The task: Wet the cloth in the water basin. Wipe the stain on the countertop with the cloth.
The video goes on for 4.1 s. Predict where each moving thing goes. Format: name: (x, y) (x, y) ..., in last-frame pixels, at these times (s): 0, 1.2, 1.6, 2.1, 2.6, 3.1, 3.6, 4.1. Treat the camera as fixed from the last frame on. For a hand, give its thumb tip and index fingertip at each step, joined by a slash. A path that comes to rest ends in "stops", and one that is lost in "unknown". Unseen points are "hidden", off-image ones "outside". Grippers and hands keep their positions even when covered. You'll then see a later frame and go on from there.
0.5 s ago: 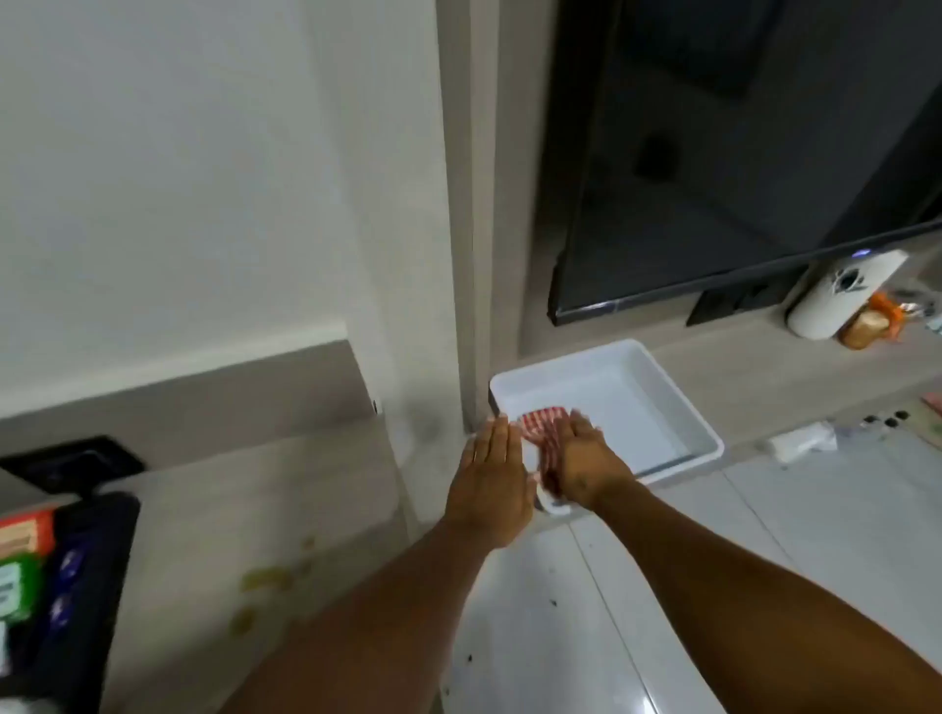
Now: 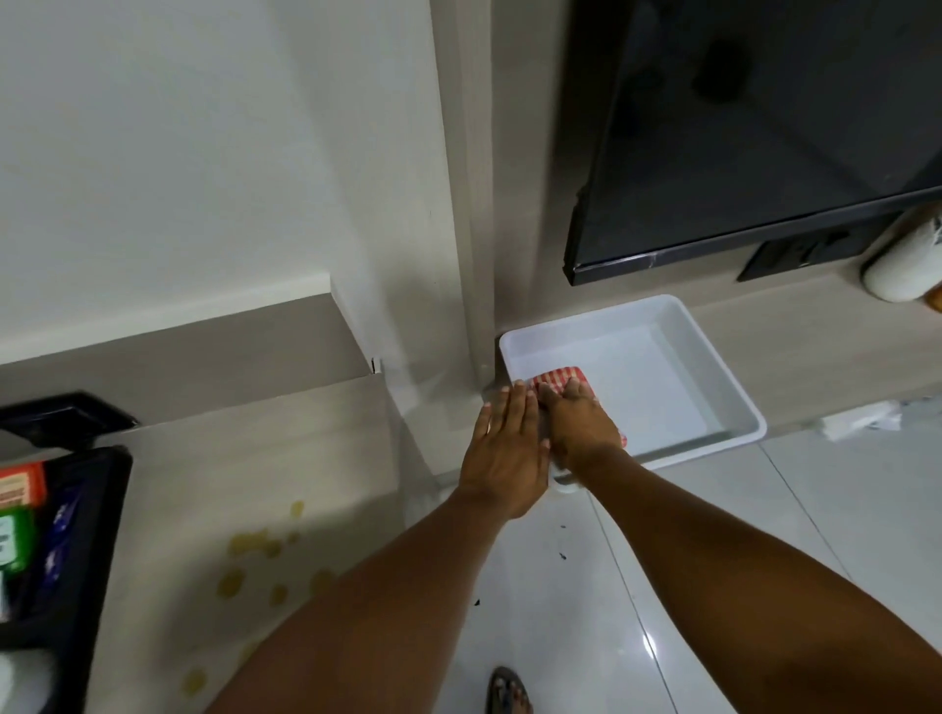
red and white checkered cloth: (565, 390) outside (364, 703) (369, 687) (352, 576) (326, 498) (303, 483) (269, 511)
left hand: (551, 442)/(530, 390) outside outside/(131, 713) stops
right hand: (536, 428)/(540, 381) outside/(350, 697) outside/(362, 658) outside/(357, 652) (318, 604)/(350, 545) (305, 524)/(322, 478) (277, 519)/(296, 469) (258, 541)/(252, 508)

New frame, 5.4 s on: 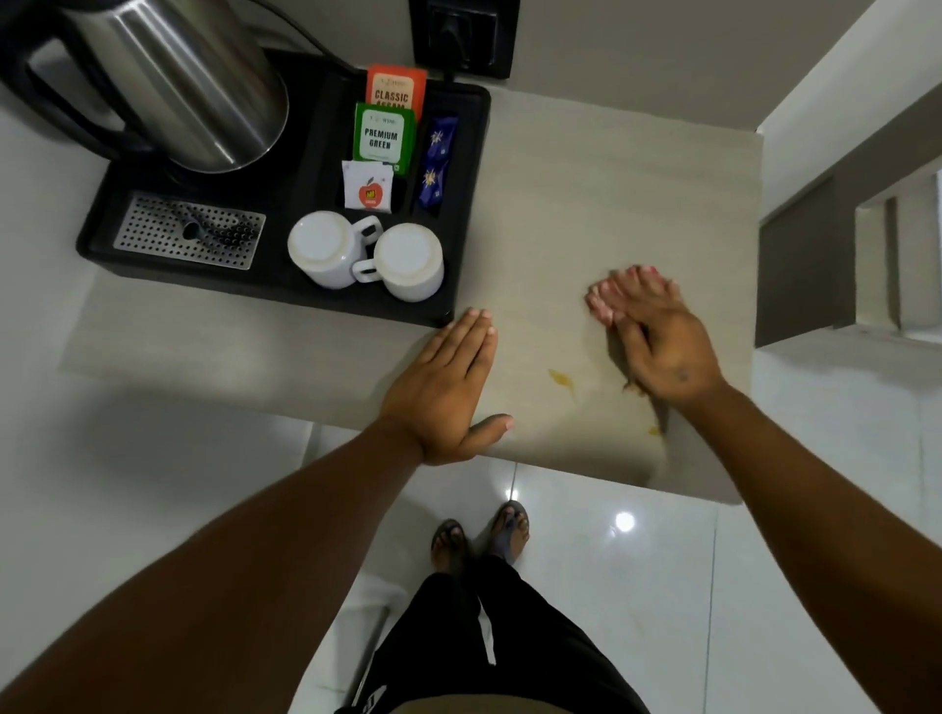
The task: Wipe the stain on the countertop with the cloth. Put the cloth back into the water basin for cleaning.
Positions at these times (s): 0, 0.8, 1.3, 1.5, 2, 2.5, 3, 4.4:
red and white checkered cloth: (633, 299) (660, 343) (708, 383) (671, 318) (725, 224) (549, 305) (574, 340) outside
left hand: (506, 415)/(488, 330) (495, 395)/(488, 332) (495, 395)/(488, 331) (494, 397)/(487, 332) (494, 392)/(486, 329) (493, 393)/(488, 330) (494, 394)/(488, 331) outside/(938, 206)
right hand: (624, 325)/(605, 295) (632, 361)/(623, 329) (685, 404)/(674, 369) (647, 340)/(633, 309) (704, 244)/(692, 235) (542, 349)/(525, 299) (563, 379)/(555, 325) outside/(937, 234)

